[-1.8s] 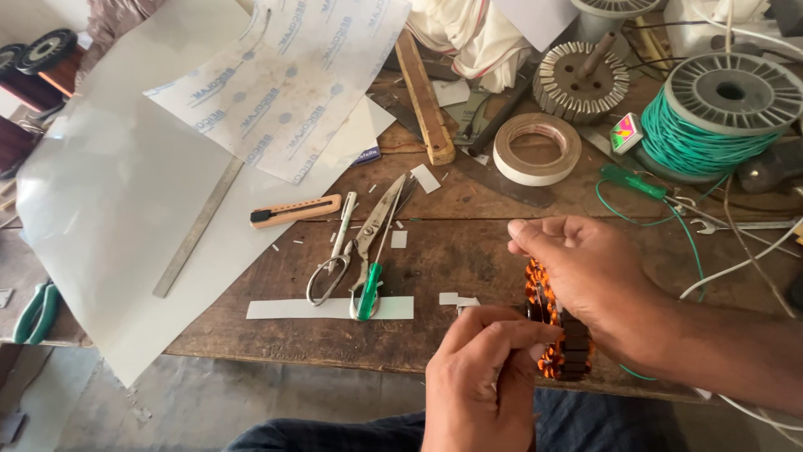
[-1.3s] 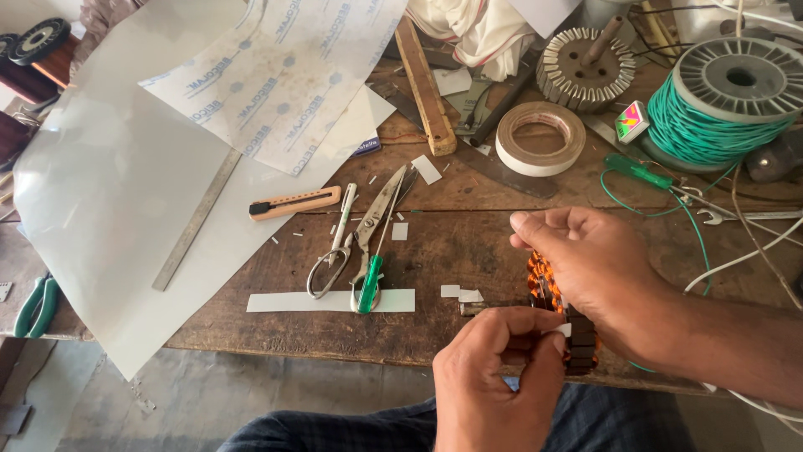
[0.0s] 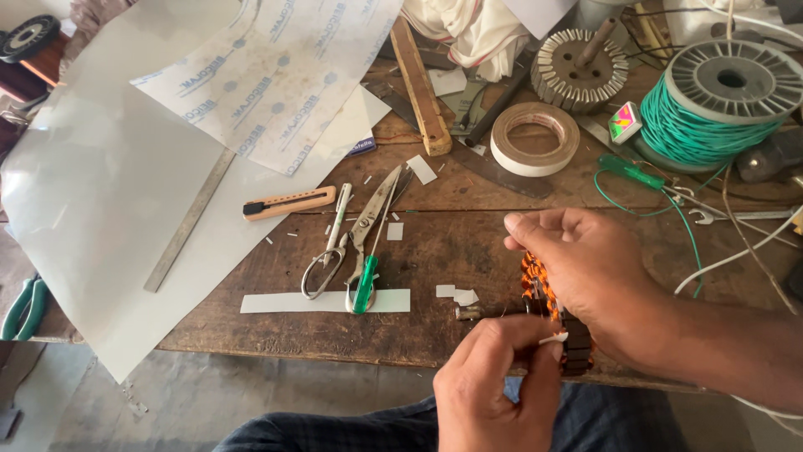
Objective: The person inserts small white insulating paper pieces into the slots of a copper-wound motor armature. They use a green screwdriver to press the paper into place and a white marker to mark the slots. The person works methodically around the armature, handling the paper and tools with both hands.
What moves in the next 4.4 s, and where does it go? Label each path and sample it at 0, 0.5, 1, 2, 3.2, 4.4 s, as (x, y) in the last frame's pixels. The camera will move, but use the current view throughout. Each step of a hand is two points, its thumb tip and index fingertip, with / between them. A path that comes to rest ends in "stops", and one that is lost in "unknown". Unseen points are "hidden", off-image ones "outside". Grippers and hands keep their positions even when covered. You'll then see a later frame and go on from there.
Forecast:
small white insulating paper piece: (555, 338) (558, 340) (556, 342) (551, 348) (555, 326) (561, 313)
left hand: (548, 349)/(547, 330) (552, 353)/(546, 340) (549, 368)/(552, 343) (540, 345)/(538, 330) (528, 348)/(537, 329) (536, 346)/(548, 329)
right hand: (516, 220)/(519, 236) (513, 223)/(517, 241) (511, 223)/(515, 239) (503, 229)/(509, 253) (526, 258)/(528, 272) (529, 261)/(526, 277)

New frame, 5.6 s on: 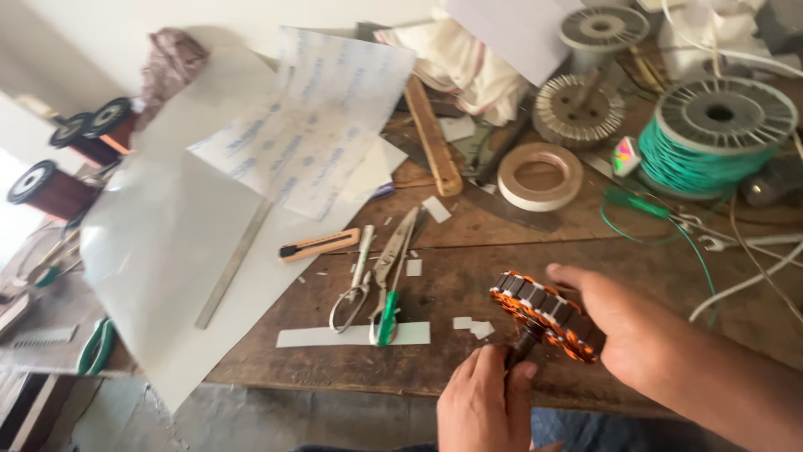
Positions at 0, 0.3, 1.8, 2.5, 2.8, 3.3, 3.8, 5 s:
copper-wound motor armature: (547, 316) (569, 324) (575, 330) (578, 337) (581, 335) (577, 296) (572, 320) (583, 315)
white marker pen: (361, 259) (361, 259) (361, 259) (361, 259) (361, 259) (361, 259) (369, 238) (583, 378)
left hand: (527, 362)/(509, 351) (527, 360)/(514, 356) (500, 400)/(498, 377) (493, 356)/(502, 339) (527, 356)/(518, 345) (575, 332)/(565, 330) (370, 252)/(359, 254) (584, 405)/(577, 353)
right hand: (556, 267)/(554, 282) (585, 272)/(567, 290) (557, 261)/(540, 265) (558, 262)/(543, 267) (558, 256)/(547, 260) (571, 250)/(558, 258) (556, 257)/(542, 262) (570, 250)/(556, 254)

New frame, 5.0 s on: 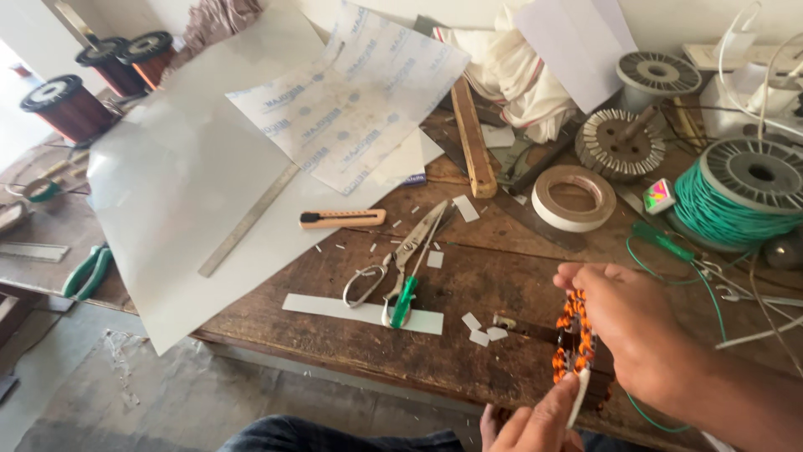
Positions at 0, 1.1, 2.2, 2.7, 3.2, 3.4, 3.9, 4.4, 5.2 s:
copper-wound motor armature: (578, 343) (574, 343) (580, 345) (585, 341) (571, 303) (592, 381) (577, 380) (574, 376) (571, 362)
white marker pen: (578, 399) (575, 375) (562, 400) (540, 366) (666, 338) (673, 308) (674, 296) (681, 307) (578, 287)
left hand: (563, 430)/(568, 377) (567, 393)/(560, 369) (567, 439)/(569, 412) (585, 379)/(579, 358) (584, 368)/(579, 359) (599, 344)/(579, 322) (625, 354)/(601, 323) (615, 348)/(610, 328) (591, 336)/(573, 322)
right hand: (578, 277)/(564, 279) (580, 279)/(565, 279) (582, 277)/(568, 280) (580, 280)/(561, 282) (569, 284)/(555, 282) (579, 326)/(555, 283) (565, 339)/(552, 289) (550, 335)/(547, 310) (552, 261)/(546, 272)

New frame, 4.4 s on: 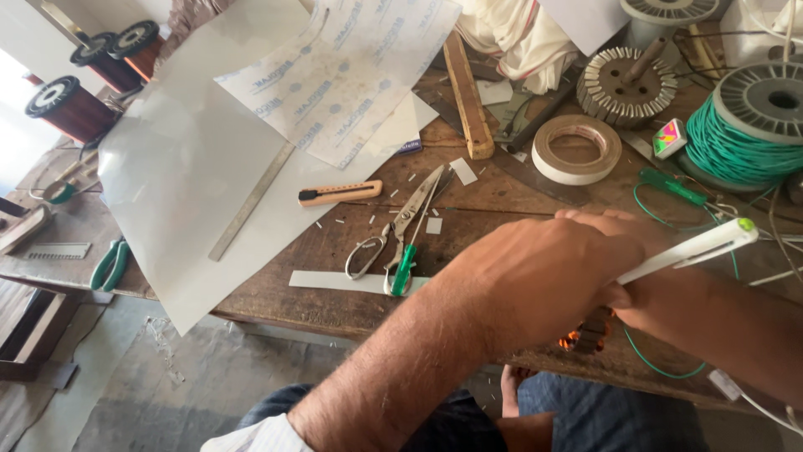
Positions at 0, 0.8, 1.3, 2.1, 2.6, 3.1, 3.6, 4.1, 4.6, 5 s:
copper-wound motor armature: (586, 331) (583, 318) (585, 306) (591, 302) (588, 309) (591, 310) (592, 307) (591, 307) (590, 311) (589, 315)
white marker pen: (684, 254) (575, 242) (477, 283) (436, 241) stops
small white insulating paper piece: hidden hidden hidden hidden hidden (574, 315) (588, 314) (590, 318) (589, 322) (588, 325)
left hand: (620, 300)/(616, 281) (593, 290)/(576, 278) (522, 295)/(533, 281) (494, 365)/(482, 312) (535, 345)/(543, 318) (575, 321)/(576, 304) (579, 322)/(577, 305) (580, 325)/(578, 307) (580, 335)/(585, 320) (577, 338)/(583, 322)
right hand: (561, 293)/(556, 268) (559, 217)/(554, 229) (569, 219)/(563, 233) (572, 218)/(566, 233) (567, 222)/(562, 239) (564, 222)/(561, 242) (565, 225)/(561, 243) (565, 222)/(560, 240) (563, 226)/(561, 243) (562, 228)/(558, 247)

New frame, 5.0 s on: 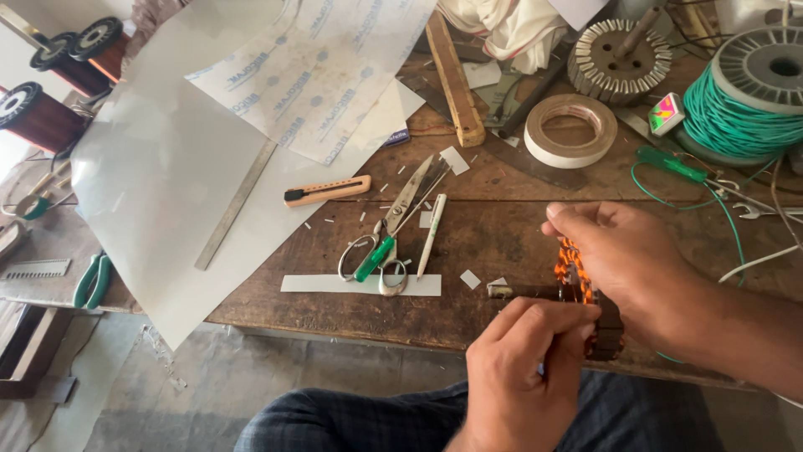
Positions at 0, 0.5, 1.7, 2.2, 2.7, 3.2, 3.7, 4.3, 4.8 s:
copper-wound motor armature: (590, 299) (588, 299) (587, 304) (586, 306) (585, 305) (583, 311) (582, 313) (574, 284) (577, 302)
small white insulating paper piece: (591, 312) (590, 316) hidden (590, 322) hidden hidden hidden (569, 297) (581, 314)
left hand: (580, 327)/(586, 311) (575, 332)/(580, 314) (578, 335)/(584, 316) (576, 336)/(578, 322) (573, 341)/(584, 326) (581, 329)/(579, 318) (578, 324)/(576, 309) (563, 304)/(552, 285) (550, 329)/(567, 316)
right hand: (558, 213)/(555, 231) (554, 211)/(552, 228) (555, 215)/(552, 235) (552, 216)/(550, 236) (549, 217)/(549, 237) (547, 216)/(547, 239) (543, 221)/(546, 237) (568, 234)/(554, 249) (558, 255)/(555, 261)

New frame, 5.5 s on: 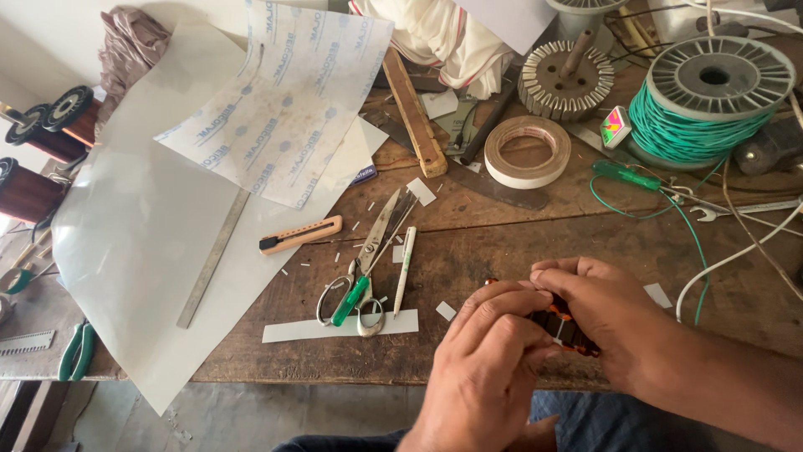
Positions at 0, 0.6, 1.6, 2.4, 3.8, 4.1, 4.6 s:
copper-wound motor armature: (557, 320) (557, 324) (538, 286) (568, 306) (570, 293) (575, 292) (575, 305)
white marker pen: (404, 271) (404, 271) (404, 271) (404, 271) (404, 271) (412, 253) (450, 371)
small white insulating paper piece: (558, 336) (563, 319) hidden hidden hidden hidden hidden
left hand: (557, 353)/(540, 335) (544, 344)/(551, 329) (521, 340)/(504, 326) (509, 327)/(493, 279) (578, 380)/(578, 320) (437, 295)/(432, 285) (500, 337)/(486, 337)
right hand: (539, 268)/(538, 275) (537, 273)/(537, 285) (553, 241)/(542, 249) (539, 230)/(530, 230) (547, 215)/(545, 231) (546, 213)/(545, 227) (535, 216)/(540, 234)

